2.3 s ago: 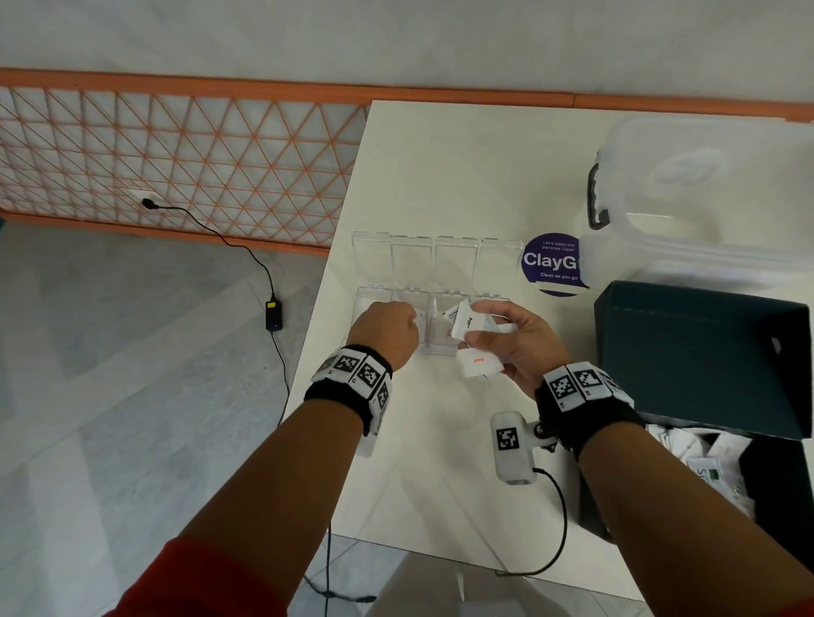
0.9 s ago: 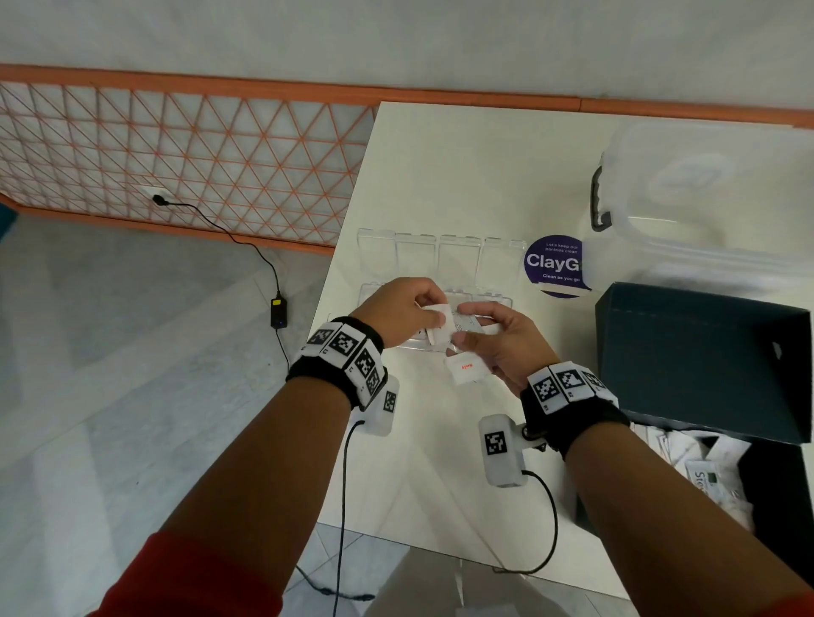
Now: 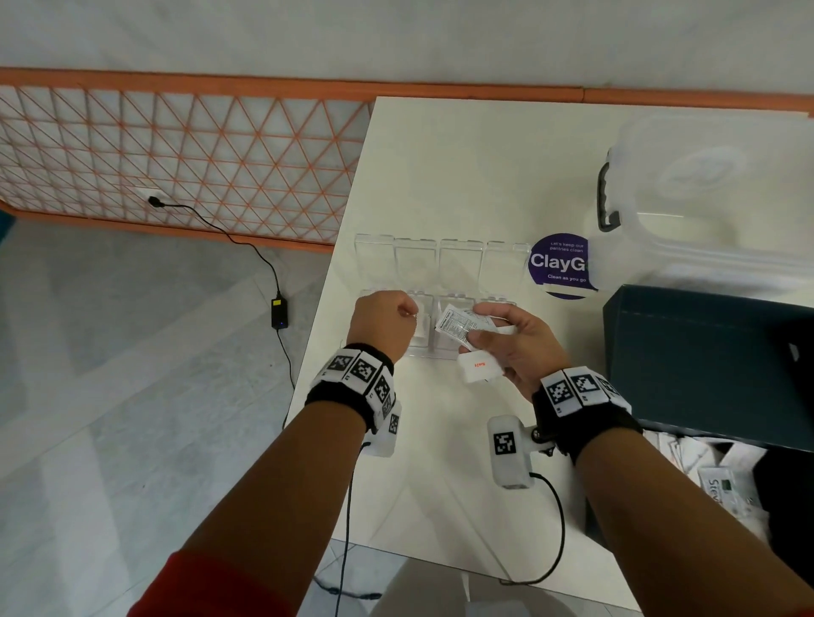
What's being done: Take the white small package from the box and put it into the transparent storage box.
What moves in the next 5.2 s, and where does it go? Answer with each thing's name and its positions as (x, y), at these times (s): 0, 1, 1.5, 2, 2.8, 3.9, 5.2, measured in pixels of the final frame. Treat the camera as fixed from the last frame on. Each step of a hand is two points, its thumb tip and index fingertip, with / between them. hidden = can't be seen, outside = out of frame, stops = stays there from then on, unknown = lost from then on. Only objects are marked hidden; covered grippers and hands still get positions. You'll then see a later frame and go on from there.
bunch of small white packets: (473, 338) (488, 345) (533, 375) (542, 382) (531, 378) (535, 396) (541, 392)
white Stevia packet: (457, 324) (463, 329) (472, 304) (496, 331) hidden hidden hidden
white Stevia packet: hidden hidden (537, 355) (546, 360) (512, 353) (498, 336) (505, 340)
small white packet with red print: (480, 366) (493, 367) (537, 398) (542, 406) (534, 401) (536, 414) (541, 409)
left hand: (404, 315)/(417, 311) (445, 326)/(453, 318) (460, 298)/(471, 291) (493, 319)/(495, 312) (496, 338)/(513, 337) (490, 320)/(489, 312) (499, 321)/(504, 326)
right hand: (466, 337)/(472, 311) (478, 336)/(483, 316) (525, 368)/(530, 346) (530, 374)/(537, 352) (519, 367)/(524, 346) (516, 382)/(528, 362) (523, 376)/(536, 358)

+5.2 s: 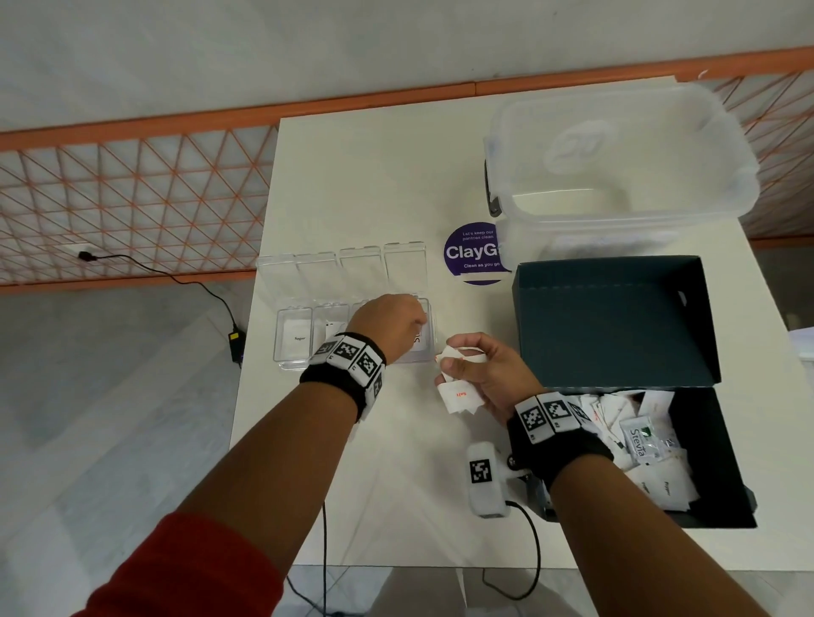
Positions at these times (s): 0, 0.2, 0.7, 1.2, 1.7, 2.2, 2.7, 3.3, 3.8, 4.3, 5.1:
bunch of small white packets: (458, 379) (454, 379) (430, 368) (430, 369) (434, 371) (436, 368) (427, 372) (426, 374) (433, 372) (431, 370) (427, 362)
small white packet with red print: (460, 396) (456, 394) (424, 373) (369, 341) (371, 335) (381, 340) hidden hidden hidden hidden hidden
small white packet with red print: hidden hidden hidden hidden hidden (433, 355) (415, 352) (406, 351) (393, 329) (366, 322) (384, 335)
left hand: (416, 318)/(424, 322) (406, 302)/(415, 303) (435, 388)/(415, 359) (365, 338)/(348, 318) (353, 312)/(366, 314) (370, 314)/(380, 312) (430, 376)/(431, 327) (403, 360)/(432, 324) (386, 338)/(383, 319) (360, 328)/(369, 306) (368, 334)/(372, 337)
right hand: (440, 367)/(449, 348) (435, 363)/(444, 348) (421, 345)/(419, 341) (418, 373)/(415, 342) (424, 375)/(421, 345) (453, 372)/(426, 341) (424, 368)/(413, 341) (431, 373)/(418, 347) (437, 368)/(426, 344) (434, 366)/(424, 341) (430, 360)/(421, 334)

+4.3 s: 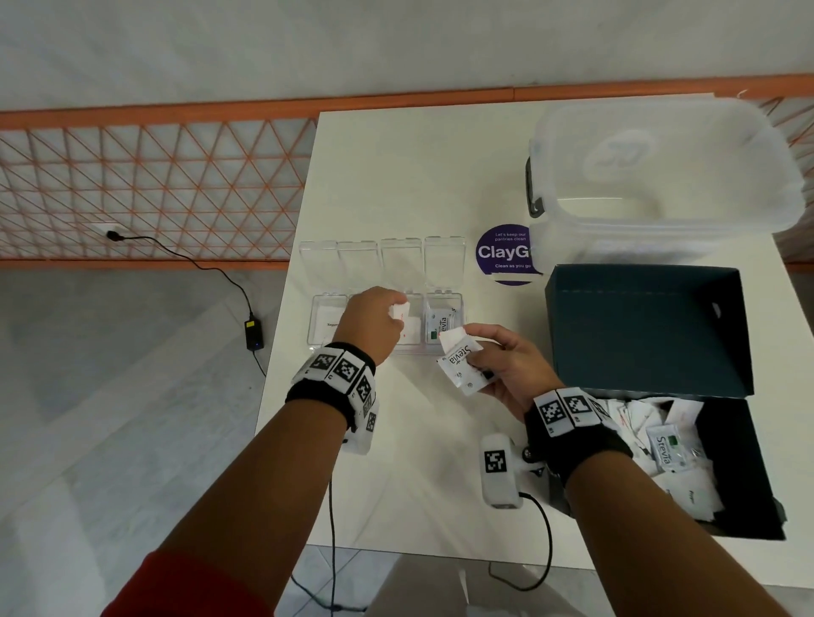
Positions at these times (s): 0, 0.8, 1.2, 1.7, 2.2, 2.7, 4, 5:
bunch of small white packets: (464, 363) (460, 355) (460, 355) (452, 359) (463, 358) (482, 369) (484, 367) (451, 371)
small white packet with red print: (399, 313) (415, 328) hidden hidden hidden hidden hidden hidden
white Stevia packet: (463, 365) (458, 358) (457, 354) (430, 336) (429, 342) (435, 317) hidden (442, 319)
small white packet with red print: hidden hidden hidden hidden (462, 336) (479, 354) (478, 351) (424, 335)
left hand: (394, 318)/(404, 297) (400, 325)/(402, 329) (404, 310)/(413, 313) (418, 339)/(424, 323) (417, 335)/(434, 318) (425, 298)/(429, 294) (450, 319)/(456, 324) (420, 320)/(427, 314)
right hand: (467, 360)/(459, 334) (463, 353)/(456, 328) (462, 353)/(457, 328) (440, 356)/(445, 333) (454, 346)/(452, 339) (474, 360)/(475, 354) (475, 356)/(477, 350) (438, 356)/(436, 345)

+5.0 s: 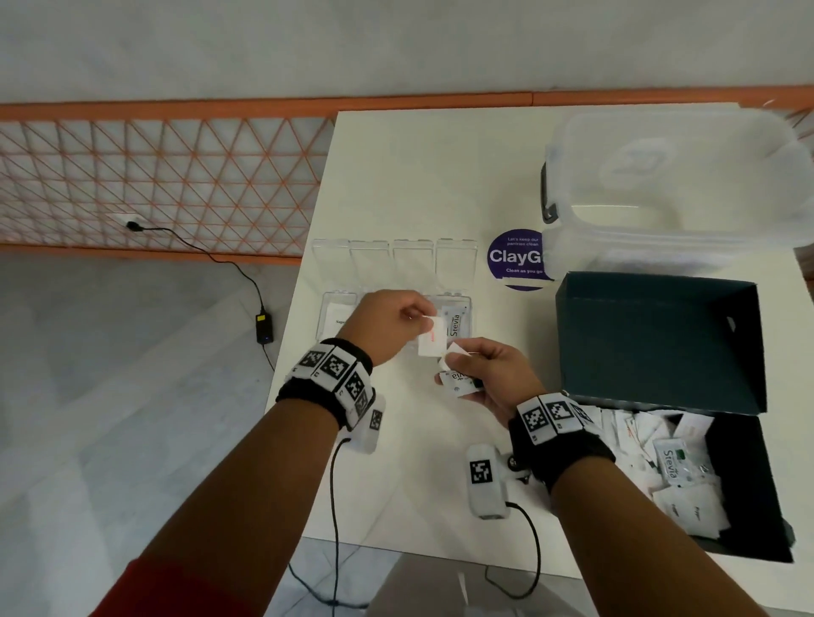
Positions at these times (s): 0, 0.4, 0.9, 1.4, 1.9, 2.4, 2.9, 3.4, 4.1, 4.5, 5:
bunch of small white packets: (458, 373) (459, 377) (442, 362) (442, 340) (463, 345) (458, 351) hidden hidden hidden hidden hidden
small white packet with red print: (432, 336) (412, 314) (412, 330) hidden hidden hidden hidden hidden hidden hidden hidden
small white packet with red print: hidden (457, 363) (438, 348) (410, 330) (419, 327) (417, 328) stops
small white pepper packet: hidden hidden hidden hidden (460, 335) (450, 346) (438, 334) (362, 310) (380, 326) stops
white Stevia packet: hidden hidden hidden hidden hidden hidden (458, 376) (458, 372) (453, 355) (453, 356) (449, 321)
left hand: (428, 321)/(436, 315) (400, 295)/(410, 291) (407, 313)/(416, 320) (413, 320)/(410, 314) (407, 318)/(417, 318) (447, 326)/(448, 323) (424, 323)/(434, 323) (353, 296)/(353, 292) (363, 311)/(376, 310) (450, 336)/(445, 327) (439, 298)/(450, 299)
right hand: (445, 358)/(443, 346) (449, 364)/(448, 354) (429, 349)/(427, 338) (431, 329)/(433, 317) (454, 335)/(457, 323) (455, 346)/(455, 322) (443, 359)/(450, 347) (452, 360)/(455, 344) (456, 361)/(462, 346) (452, 359)/(455, 342) (475, 362)/(473, 339)

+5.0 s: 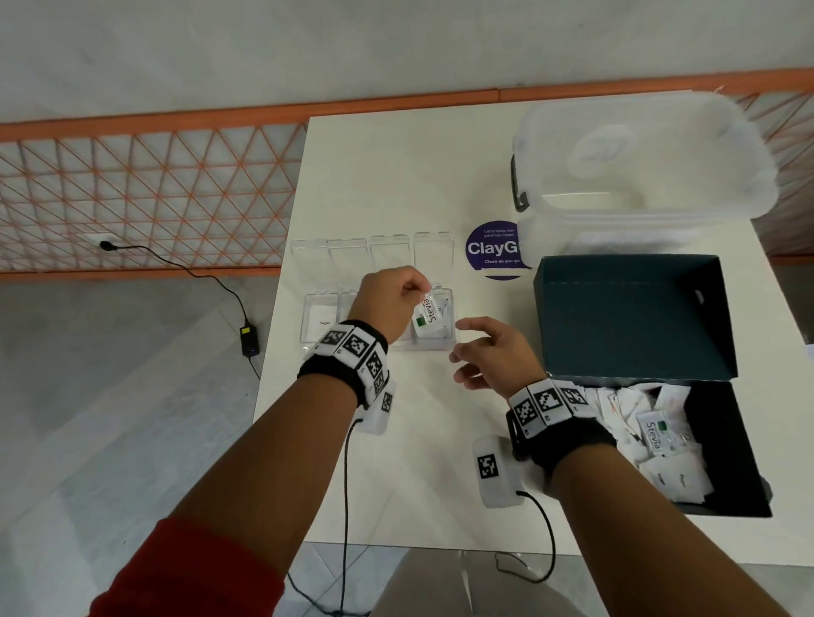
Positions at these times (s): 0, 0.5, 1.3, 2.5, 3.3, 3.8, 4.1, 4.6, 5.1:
left hand: (419, 292)/(430, 292) (434, 309)/(440, 304) (441, 314)/(442, 304) (432, 290)/(435, 287) (567, 417)/(570, 397) (572, 420)/(575, 400) (572, 424)/(576, 407) (570, 428)/(568, 410) (568, 431)/(564, 411)
right hand: (458, 352)/(455, 329) (439, 346)/(434, 318) (434, 350)/(432, 357) (586, 359)/(584, 362) (574, 473)/(586, 450) (595, 461)/(589, 443) (593, 480)/(561, 441) (601, 481)/(588, 458) (575, 461)/(564, 447)

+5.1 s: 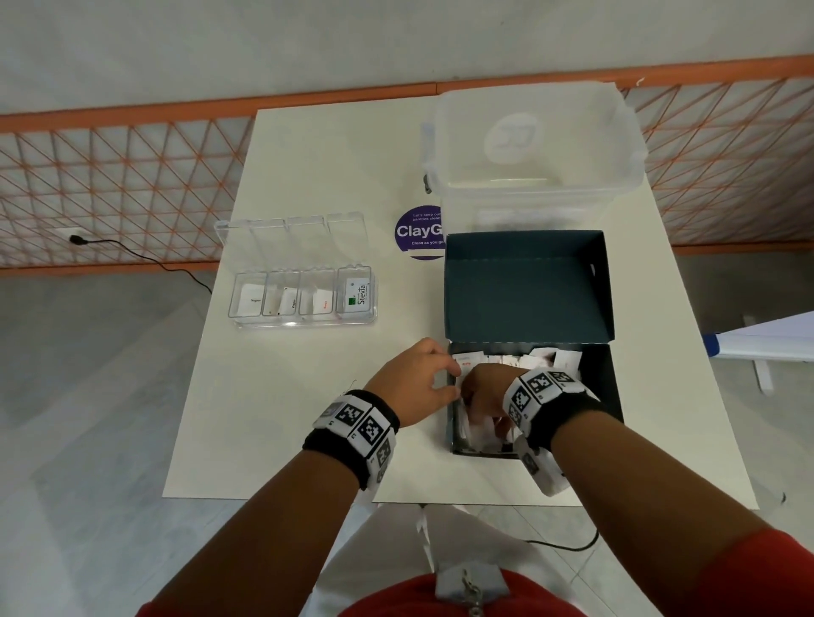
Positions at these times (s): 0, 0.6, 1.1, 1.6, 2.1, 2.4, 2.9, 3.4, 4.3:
bunch of small white packets: hidden hidden hidden (499, 403) (539, 392) (533, 389) (536, 380) (433, 343) (325, 323)
flat white pepper packet: hidden hidden hidden hidden hidden hidden (501, 415) (375, 349) (237, 288)
left hand: (460, 388)/(461, 373) (454, 379)/(458, 370) (456, 385)/(460, 368) (484, 414)/(489, 374) (476, 413)/(494, 395) (468, 422)/(483, 406) (480, 400)/(493, 404) (381, 340)/(386, 329) (236, 291)/(246, 275)
right hand: (472, 418)/(469, 408) (443, 425)/(459, 416) (470, 423)/(468, 414) (504, 400)/(483, 387) (552, 393)/(533, 384) (548, 387)/(526, 381) (548, 378)/(524, 372) (435, 336)/(415, 330) (324, 319)/(306, 304)

